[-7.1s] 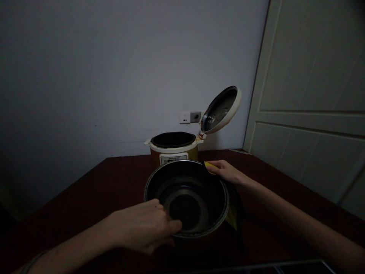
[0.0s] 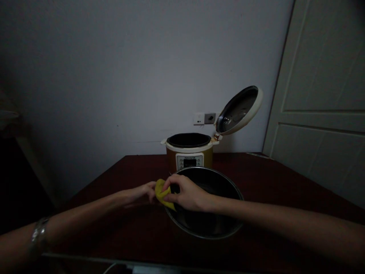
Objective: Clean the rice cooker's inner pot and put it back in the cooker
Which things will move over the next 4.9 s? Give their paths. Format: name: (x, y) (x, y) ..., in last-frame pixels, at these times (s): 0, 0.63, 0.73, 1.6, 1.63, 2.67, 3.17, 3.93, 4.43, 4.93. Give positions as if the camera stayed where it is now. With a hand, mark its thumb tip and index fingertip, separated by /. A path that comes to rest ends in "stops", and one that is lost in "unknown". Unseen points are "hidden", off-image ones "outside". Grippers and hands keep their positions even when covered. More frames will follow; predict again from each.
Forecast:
orange inner pot with dark interior: (204, 213) (203, 208) (203, 207) (207, 204) (207, 204) (227, 138) (189, 93) (187, 112) (189, 114) (190, 119)
yellow cloth with black trim: (164, 194) (193, 166) (202, 170) (247, 175) (247, 180) (260, 196) stops
left hand: (152, 199)/(167, 190) (174, 180)/(176, 183) unknown
right hand: (164, 198)/(163, 192) (200, 174)/(195, 174) (210, 181)/(206, 179) (248, 173)/(242, 169) (247, 176)/(241, 170) unknown

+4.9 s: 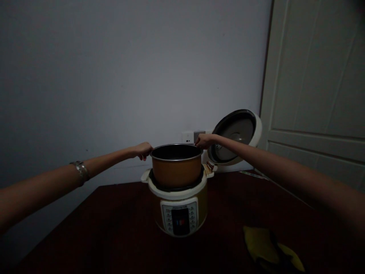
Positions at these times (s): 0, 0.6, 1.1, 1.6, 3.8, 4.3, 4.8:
orange inner pot with dark interior: (177, 165) (177, 171) (177, 174) (173, 178) (173, 178) hidden hidden
hinged white rice cooker lid: (235, 138) (235, 138) (235, 138) (235, 138) (177, 162) (177, 171) (177, 174)
left hand: (156, 152)/(151, 155) (154, 162)/(150, 166) (154, 167)/(150, 172) (157, 166)/(151, 172) unknown
right hand: (198, 149)/(197, 150) (199, 160)/(198, 160) (194, 164)/(195, 161) unknown

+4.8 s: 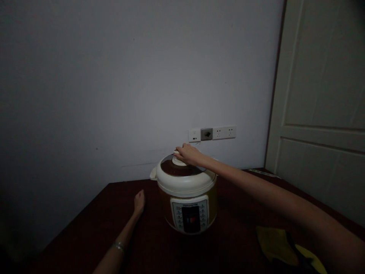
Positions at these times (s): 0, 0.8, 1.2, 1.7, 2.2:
left hand: (144, 188)/(144, 196) (138, 165)/(140, 168) (192, 155)/(194, 150) (193, 154)/(190, 153) (194, 153)/(188, 152)
right hand: (174, 155)/(178, 152) (186, 141)/(186, 142) (226, 155)/(224, 162) (225, 162)/(231, 173) (222, 161)/(225, 171)

